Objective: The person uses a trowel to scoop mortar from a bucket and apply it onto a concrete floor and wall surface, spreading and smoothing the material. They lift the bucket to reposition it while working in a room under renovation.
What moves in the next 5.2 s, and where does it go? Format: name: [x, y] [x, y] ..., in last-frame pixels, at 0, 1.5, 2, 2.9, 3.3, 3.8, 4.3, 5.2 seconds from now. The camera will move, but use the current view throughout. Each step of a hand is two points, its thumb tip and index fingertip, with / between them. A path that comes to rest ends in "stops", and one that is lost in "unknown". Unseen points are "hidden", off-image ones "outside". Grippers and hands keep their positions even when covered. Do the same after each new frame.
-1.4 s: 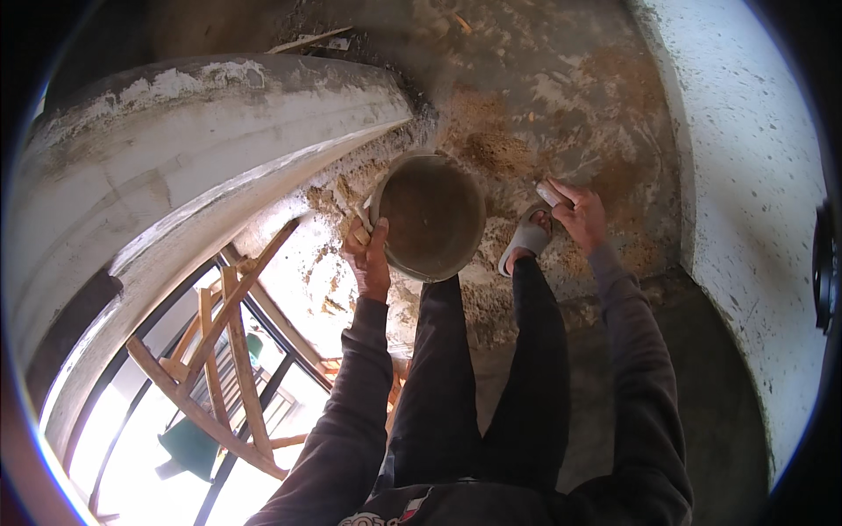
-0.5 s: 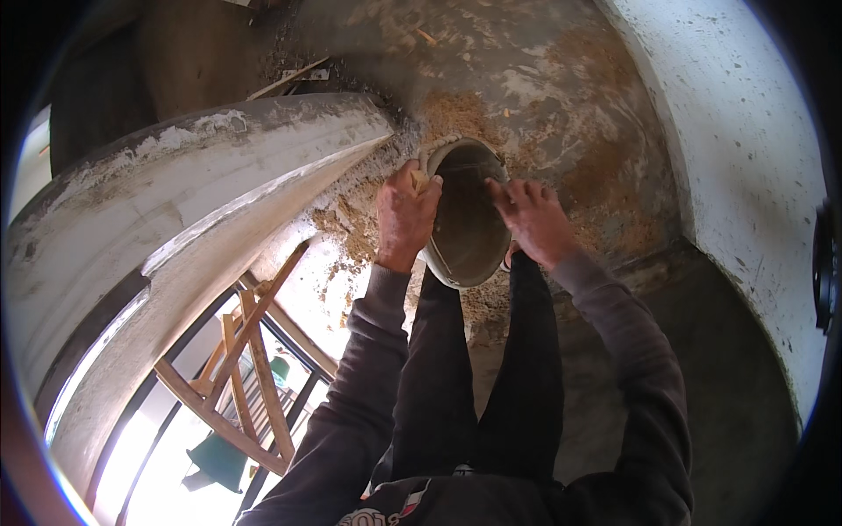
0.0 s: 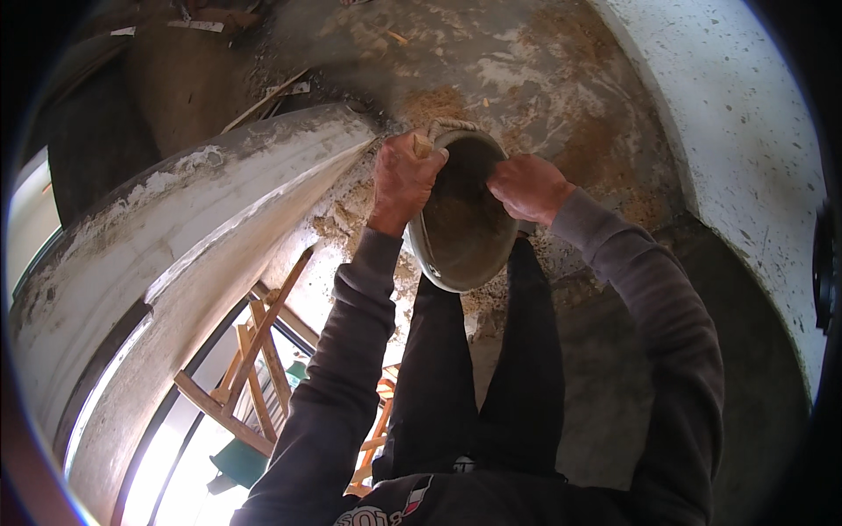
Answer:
grey mortar bucket: [463, 213] [441, 196] [434, 188] [449, 224] [460, 219] [415, 213] [420, 214] [431, 220]
pointed trowel with wooden handle: [479, 192] outside [530, 69] [459, 212] [477, 228] [495, 142] [512, 101] [441, 201]
left hand: [442, 152]/[430, 154] [395, 196]/[389, 188] [390, 185]/[387, 175] [434, 170]/[425, 170] [429, 178]/[425, 177] [370, 207]/[369, 201] [371, 209]/[368, 203] [406, 171]/[399, 172]
right hand: [501, 197]/[503, 193] [589, 15]/[594, 11] [575, 123]/[567, 90] [475, 206]/[477, 205] [512, 230]/[502, 219] [540, 178]/[530, 157] [536, 139]/[538, 115] [470, 230]/[473, 215]

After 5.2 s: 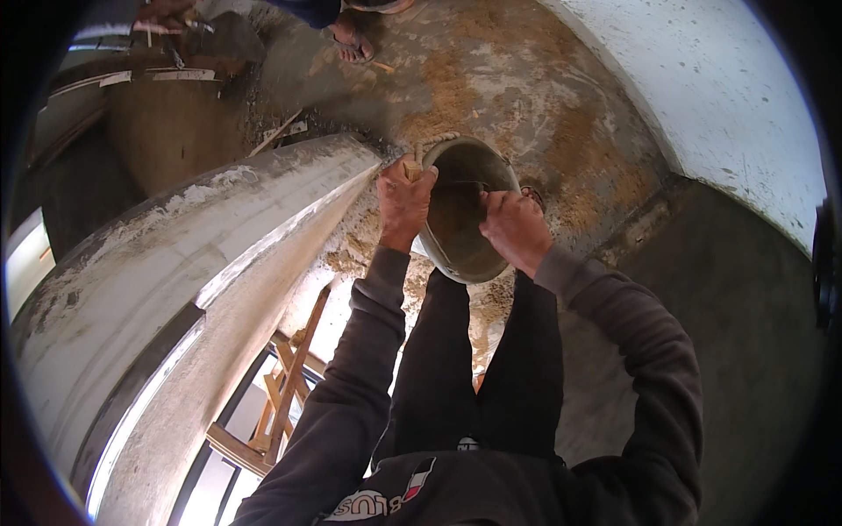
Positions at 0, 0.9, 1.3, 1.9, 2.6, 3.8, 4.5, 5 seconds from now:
grey mortar bucket: [466, 210] [490, 202] [480, 217] [588, 158] [691, 157] [586, 224] [402, 300] [368, 345]
pointed trowel with wooden handle: [467, 197] [601, 190] [661, 149] [631, 182] [702, 171] [647, 267] [598, 320] [592, 307]
left hand: [437, 169]/[429, 173] [451, 174]/[442, 163] [438, 194]/[428, 187] [587, 161]/[581, 134] [668, 271]/[703, 260] [541, 290]/[605, 256] [388, 300]/[398, 279] [341, 327]/[339, 311]
right hand: [498, 218]/[498, 205] [624, 221]/[616, 200] [668, 199]/[674, 173] [633, 225]/[626, 221] [687, 207]/[675, 191] [620, 304]/[618, 298] [571, 349]/[575, 345] [578, 333]/[579, 339]

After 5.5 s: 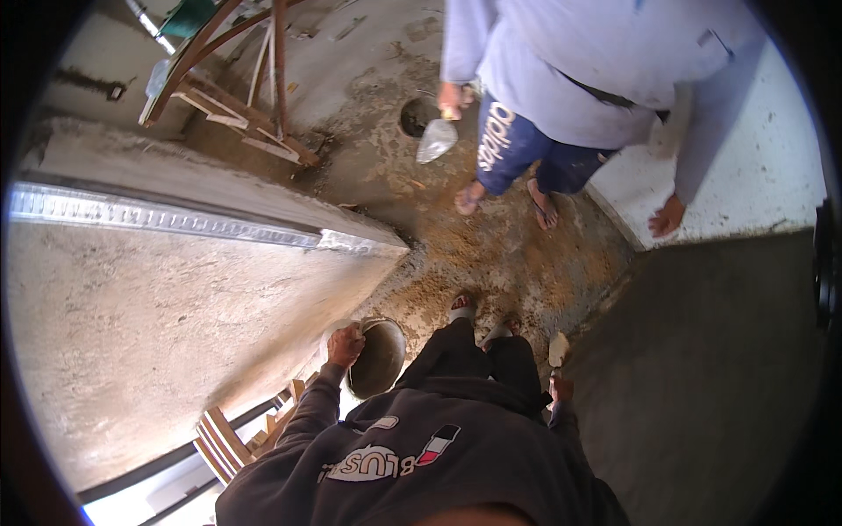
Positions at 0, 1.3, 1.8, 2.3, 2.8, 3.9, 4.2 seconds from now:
grey mortar bucket: [375, 358] [392, 377] [377, 369] [413, 350] [432, 316] [450, 290] [429, 233]
pointed trowel with wooden handle: [558, 356] [466, 231] [453, 169] [472, 153] [439, 134] [391, 96] [350, 89]
left hand: [364, 339]/[360, 327] [375, 374]/[370, 369] [364, 366]/[356, 360] [402, 345]/[395, 344] [422, 310]/[419, 313] [444, 271]/[441, 275] [428, 219]/[422, 226]
right hand: [552, 373]/[557, 377] [489, 262]/[494, 256] [466, 200]/[469, 202] [492, 166]/[499, 163] [458, 141]/[466, 137] [404, 101]/[409, 102] [367, 82]/[367, 79]

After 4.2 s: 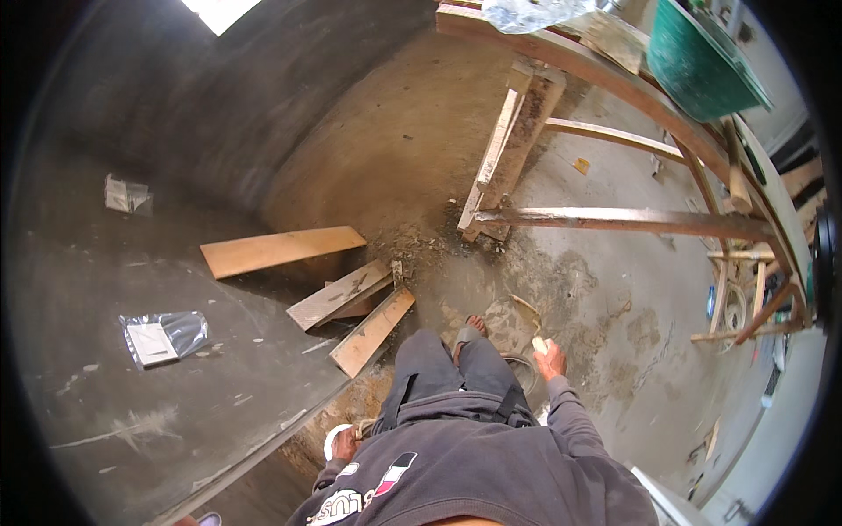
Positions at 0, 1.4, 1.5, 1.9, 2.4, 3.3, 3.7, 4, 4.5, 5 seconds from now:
grey mortar bucket: [345, 442] [387, 387] [388, 384] [389, 368] [390, 355] hidden hidden hidden hidden [356, 271]
pointed trowel with wooden handle: [530, 322] [431, 141] [436, 138] [437, 142] [444, 137] [432, 130] [446, 142] [473, 136] [512, 128] [569, 139]
left hand: [357, 439]/[353, 431] [390, 393]/[382, 392] [390, 386]/[382, 385] [386, 353]/[378, 354] [374, 318]/[366, 320] [379, 224]/[373, 223] [384, 214]/[377, 212] [389, 211]/[382, 209] [392, 212]/[385, 211] [338, 267]/[327, 267]
right hand: [532, 352]/[540, 346] [492, 156]/[478, 130] [496, 156]/[483, 129] [497, 159]/[485, 132] [499, 156]/[486, 130] [485, 158]/[476, 133] [497, 177]/[489, 152] [522, 185]/[515, 159] [550, 190]/[548, 158] [582, 184]/[583, 157]

